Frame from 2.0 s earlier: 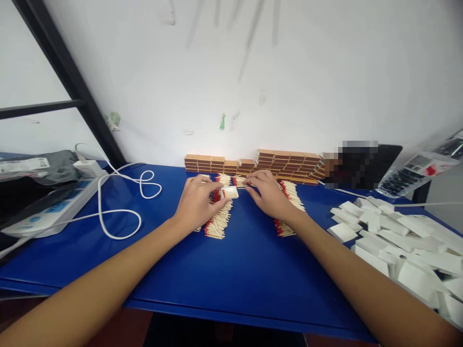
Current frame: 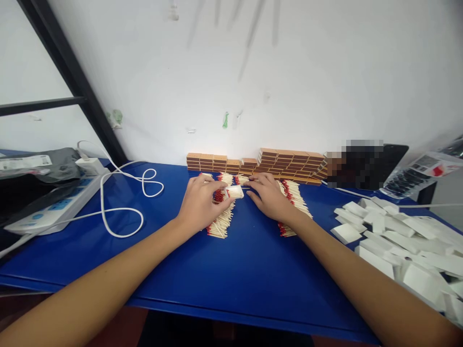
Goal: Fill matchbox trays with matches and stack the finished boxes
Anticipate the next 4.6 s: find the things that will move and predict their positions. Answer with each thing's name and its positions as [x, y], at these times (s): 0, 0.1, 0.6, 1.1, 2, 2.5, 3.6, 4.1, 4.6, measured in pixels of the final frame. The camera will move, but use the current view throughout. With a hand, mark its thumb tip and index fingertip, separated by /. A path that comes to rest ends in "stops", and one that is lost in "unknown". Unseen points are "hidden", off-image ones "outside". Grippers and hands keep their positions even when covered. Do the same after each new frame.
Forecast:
right hand: [248, 190]/[243, 187] [248, 191]/[242, 188] [247, 193]/[246, 194] [252, 189]/[252, 193] [248, 190]/[243, 188] [247, 191]/[244, 189] [245, 186]/[239, 188] [246, 191]/[243, 187] [247, 193]/[247, 196]

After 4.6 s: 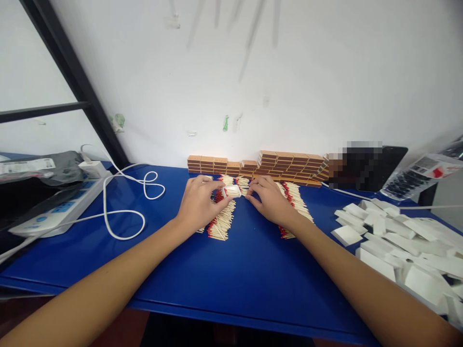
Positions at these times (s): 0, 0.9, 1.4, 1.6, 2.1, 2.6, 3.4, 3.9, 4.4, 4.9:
white matchbox tray: [232, 192] [239, 197] [241, 201] [240, 201] [235, 191] [232, 188] [241, 202] [234, 191] [234, 192] [239, 198]
left hand: [230, 198]/[227, 188] [237, 205]/[233, 193] [238, 208]/[237, 195] [240, 209]/[238, 196] [231, 198]/[227, 187] [228, 195]/[226, 184] [240, 208]/[236, 197] [231, 197]/[227, 188] [232, 198]/[227, 189] [235, 205]/[232, 194]

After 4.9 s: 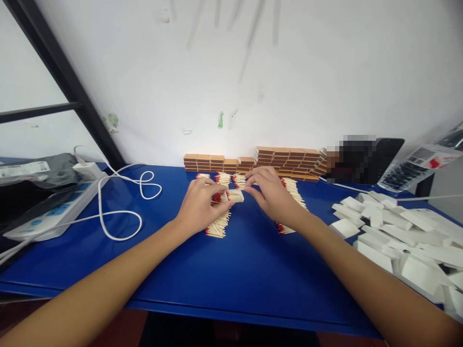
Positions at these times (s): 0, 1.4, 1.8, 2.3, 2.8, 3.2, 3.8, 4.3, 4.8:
small bunch of red-tipped matches: hidden hidden hidden hidden [242, 189] [243, 194] [243, 198] [238, 198] hidden
right hand: [247, 187]/[247, 190] [252, 186]/[252, 189] [240, 195]/[240, 199] [249, 189]/[242, 186] [247, 191]/[245, 193] [248, 194]/[249, 198] [246, 196]/[248, 201] [240, 197]/[240, 201] [245, 196]/[242, 191]

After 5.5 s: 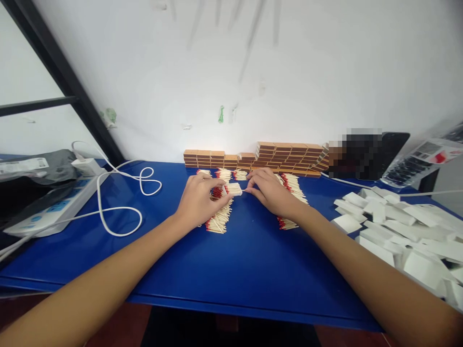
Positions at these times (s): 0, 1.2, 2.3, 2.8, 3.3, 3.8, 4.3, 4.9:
white matchbox tray: [234, 190] [238, 194] [241, 197] [233, 185] stops
left hand: [230, 196]/[226, 186] [235, 201]/[232, 191] [238, 203]/[236, 191] [230, 192]/[226, 184] stops
right hand: [247, 189]/[249, 192] [247, 191]/[248, 194] [246, 189]/[249, 192] [252, 186]/[249, 180] [246, 186]/[243, 182] [259, 191]/[261, 193] [249, 186]/[251, 188] [250, 186]/[252, 189]

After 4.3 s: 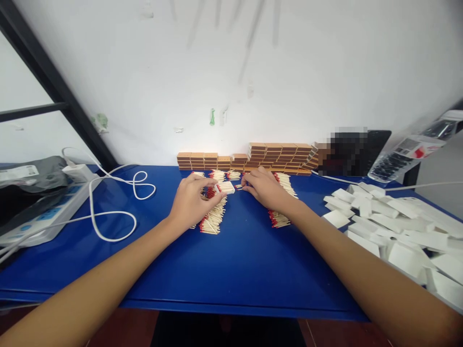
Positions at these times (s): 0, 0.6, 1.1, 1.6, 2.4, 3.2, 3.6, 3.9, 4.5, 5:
white matchbox tray: [226, 188] [226, 189] [231, 194] [232, 195] [228, 191] [231, 194] [231, 193] [233, 196] stops
left hand: [223, 194]/[218, 185] [224, 195]/[219, 186] [228, 200]/[225, 190] [228, 201]/[226, 192] [225, 197]/[221, 189] [229, 200]/[224, 190] [230, 200]/[226, 188] [232, 204]/[230, 191] stops
right hand: [243, 186]/[244, 188] [243, 186]/[246, 189] [235, 186]/[238, 191] [235, 187]/[234, 191] [241, 187]/[244, 190] [231, 194]/[231, 198] [234, 188]/[234, 187] [230, 191]/[229, 191] [228, 194]/[232, 196] [233, 188]/[234, 192]

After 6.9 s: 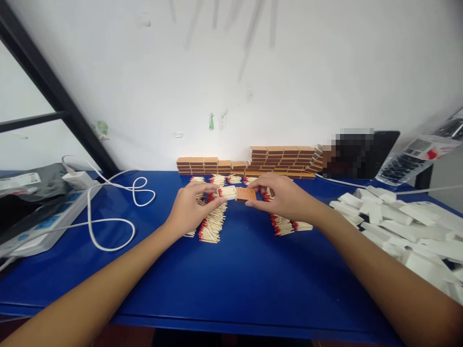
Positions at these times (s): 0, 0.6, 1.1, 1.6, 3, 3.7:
right hand: [246, 203]/[249, 193] [246, 197]/[249, 184] [246, 197]/[247, 184] [246, 194]/[248, 183] [244, 195]/[248, 184] [236, 200]/[239, 187]

